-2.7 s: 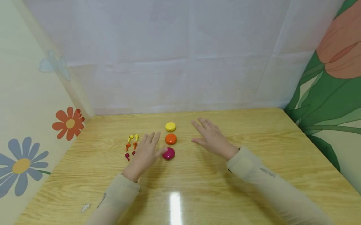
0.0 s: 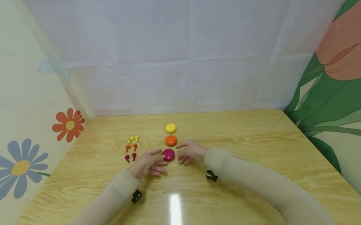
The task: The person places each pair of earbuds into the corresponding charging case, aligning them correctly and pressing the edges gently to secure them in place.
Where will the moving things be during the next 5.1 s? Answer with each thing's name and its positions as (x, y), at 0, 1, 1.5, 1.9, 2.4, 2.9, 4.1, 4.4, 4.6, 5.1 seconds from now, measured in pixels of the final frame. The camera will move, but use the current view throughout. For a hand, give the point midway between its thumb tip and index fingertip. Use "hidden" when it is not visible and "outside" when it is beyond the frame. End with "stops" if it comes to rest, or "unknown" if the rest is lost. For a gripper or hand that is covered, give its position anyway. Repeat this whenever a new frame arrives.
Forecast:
magenta earbud charging case: (169, 155) (169, 155) (170, 154) (172, 153) (174, 151) (176, 148) (181, 145) (181, 144) stops
left hand: (165, 154) (168, 156) (169, 155) (171, 154) (173, 152) (175, 149) (179, 145) (178, 142) (178, 141) (179, 137)
right hand: (178, 153) (173, 155) (174, 155) (176, 155) (178, 152) (181, 150) (186, 148) (186, 146) stops

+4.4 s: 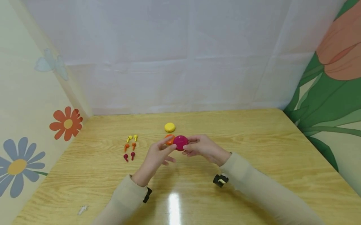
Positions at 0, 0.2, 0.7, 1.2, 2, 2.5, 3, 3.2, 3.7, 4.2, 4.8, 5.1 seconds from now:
left hand: (177, 141) (177, 140) (178, 137) (180, 135) (182, 134) (183, 134) (183, 134) (183, 132) (183, 132) (184, 133) (182, 135) (179, 136)

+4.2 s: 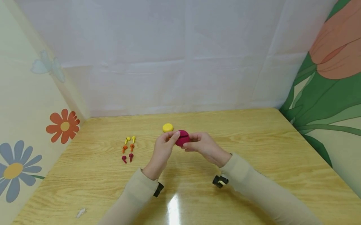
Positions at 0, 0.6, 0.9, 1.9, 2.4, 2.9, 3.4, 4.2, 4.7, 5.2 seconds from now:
left hand: (182, 133) (181, 135) (178, 136) (155, 144) (146, 145) (137, 144) (130, 146) (124, 152) (125, 159) (123, 162)

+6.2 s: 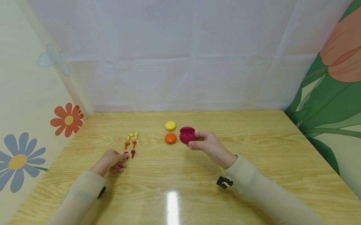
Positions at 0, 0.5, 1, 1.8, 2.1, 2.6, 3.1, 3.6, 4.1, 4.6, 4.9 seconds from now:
magenta earbud: (126, 154) (126, 154) (125, 147) (128, 144) (128, 144) (135, 143) (140, 144) (146, 142) (150, 142) (155, 141) (156, 140)
left hand: (127, 159) (128, 160) (127, 152) (131, 149) (132, 149) (139, 149) (143, 148) (149, 148) (155, 147) (159, 146) (160, 145)

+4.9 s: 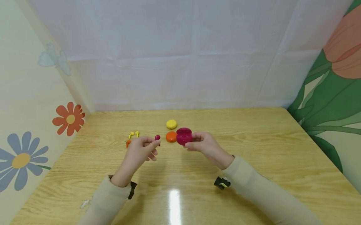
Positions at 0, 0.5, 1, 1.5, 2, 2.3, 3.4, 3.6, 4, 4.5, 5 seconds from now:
magenta earbud charging case: (184, 137) (183, 137) (183, 137) (183, 135) (182, 130) (183, 129) (184, 127) stops
magenta earbud: (157, 139) (162, 138) (165, 136) (169, 131) (174, 125) (178, 122) hidden hidden hidden hidden hidden
left hand: (161, 144) (166, 143) (170, 142) (174, 136) (179, 129) (182, 126) (187, 129) (184, 129) (172, 132) (156, 135) (149, 138)
right hand: (188, 144) (188, 144) (187, 144) (186, 141) (185, 137) (185, 135) (186, 132) stops

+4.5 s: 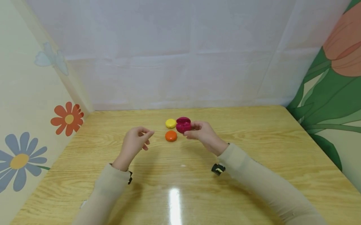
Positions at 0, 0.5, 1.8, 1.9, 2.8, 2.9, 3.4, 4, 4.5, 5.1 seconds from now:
magenta earbud: (133, 150) (133, 150) (133, 150) (133, 150) (134, 150) (134, 150) (135, 149) (136, 145) (140, 141) (146, 138)
left hand: (155, 134) (148, 137) (136, 156) (136, 156) (136, 158) (136, 158) (136, 155) (138, 152) (143, 148) (151, 144)

